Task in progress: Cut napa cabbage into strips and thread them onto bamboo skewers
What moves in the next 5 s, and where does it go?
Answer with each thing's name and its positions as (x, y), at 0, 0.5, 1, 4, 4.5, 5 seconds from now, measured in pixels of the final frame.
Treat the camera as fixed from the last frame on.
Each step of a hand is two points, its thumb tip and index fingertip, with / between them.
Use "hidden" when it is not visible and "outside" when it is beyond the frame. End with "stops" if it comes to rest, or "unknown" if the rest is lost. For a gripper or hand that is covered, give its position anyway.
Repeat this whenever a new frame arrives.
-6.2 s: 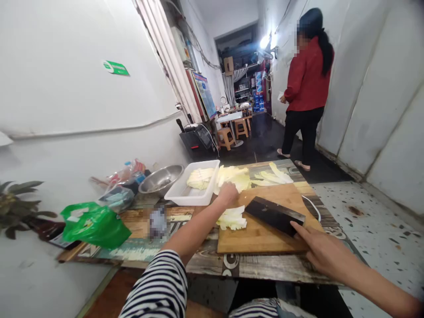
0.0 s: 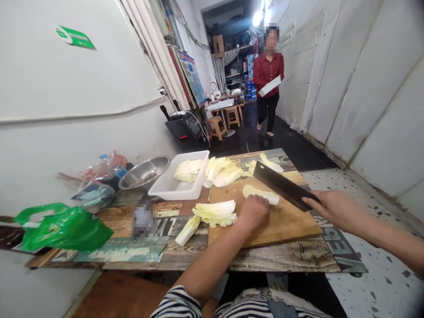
dark-bladed cleaver: (284, 186) (267, 199) (267, 197) hidden hidden (300, 170)
napa cabbage leaf: (261, 195) (260, 205) (260, 205) (217, 207) stops
napa cabbage leaf: hidden (228, 174) (228, 174) (228, 174) (227, 172) (258, 195)
left hand: (265, 208)/(264, 208) (264, 214)/(264, 214) (265, 215)/(265, 213) (219, 185)/(223, 183) (218, 180)/(221, 181) (274, 215)/(278, 209)
right hand: (302, 196)/(307, 204) (287, 202)/(291, 207) (287, 200)/(293, 205) unknown

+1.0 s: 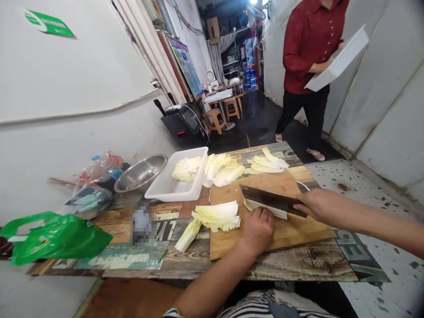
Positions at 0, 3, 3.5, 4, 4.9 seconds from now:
dark-bladed cleaver: (273, 201) hidden hidden (313, 171) (270, 203)
napa cabbage leaf: (266, 208) (217, 213) stops
napa cabbage leaf: (229, 173) (229, 173) (227, 172) (262, 197) (262, 209)
left hand: (271, 219)/(270, 216) (219, 187)/(223, 184) (218, 182)/(221, 183) (281, 221)/(286, 214) (270, 224)/(270, 220)

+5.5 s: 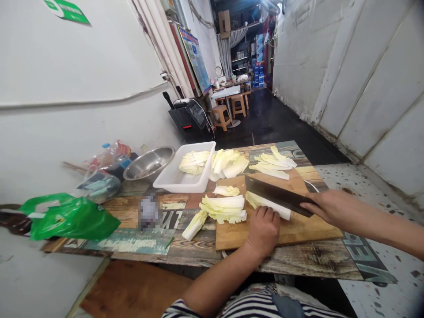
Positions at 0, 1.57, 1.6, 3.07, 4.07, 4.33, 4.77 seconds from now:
dark-bladed cleaver: (280, 196) (295, 193) (295, 192) (284, 193) (275, 177) (275, 160) (291, 186)
napa cabbage leaf: (268, 207) (228, 204) (228, 204) (228, 204) (228, 204) hidden hidden
napa cabbage leaf: hidden (225, 171) (225, 171) (273, 199) (266, 201) (222, 200) (224, 211)
right hand: (300, 203)/(309, 210) (316, 200)/(323, 209) (316, 201)/(323, 211) (306, 201)/(314, 210) (290, 179)/(295, 180) (289, 166)/(294, 171) (310, 196)/(318, 209)

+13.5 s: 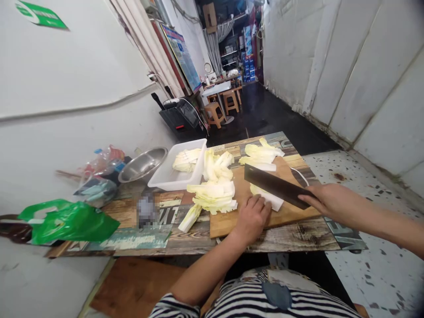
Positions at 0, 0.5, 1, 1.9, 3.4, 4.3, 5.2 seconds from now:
dark-bladed cleaver: (277, 187) (275, 192) (277, 191) (265, 160) hidden (288, 170) (290, 168)
napa cabbage leaf: (267, 197) (268, 199) (268, 199) (261, 198) (219, 188) hidden hidden
napa cabbage leaf: hidden hidden hidden hidden (208, 163) (257, 189) (256, 158)
left hand: (268, 211)/(270, 206) (272, 208)/(272, 207) (272, 208)/(272, 207) (259, 197)/(264, 197) (214, 157)/(211, 159) (262, 184)/(262, 174) (229, 158)/(231, 161)
right hand: (300, 196)/(307, 204) (296, 199)/(306, 207) (295, 197)/(307, 207) (280, 160)/(286, 163) unknown

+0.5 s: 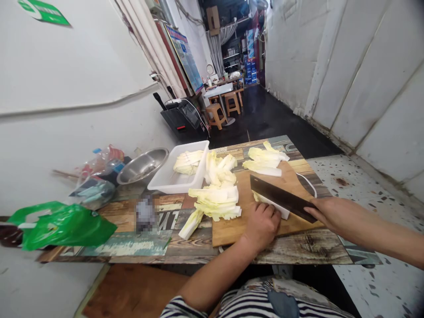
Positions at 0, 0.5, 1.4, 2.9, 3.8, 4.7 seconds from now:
dark-bladed cleaver: (282, 199) (284, 199) (270, 165) hidden (297, 176) (298, 175)
napa cabbage leaf: (273, 206) (273, 206) (268, 206) (221, 193) hidden hidden
napa cabbage leaf: hidden hidden hidden (211, 166) (261, 195) (260, 163)
left hand: (279, 216)/(278, 214) (279, 217)/(278, 215) (267, 206)/(273, 206) (217, 161)/(213, 162) (268, 190)/(267, 180) (233, 162)/(234, 165)
right hand: (305, 207)/(315, 217) (304, 206)/(317, 217) (286, 165)/(292, 168) unknown

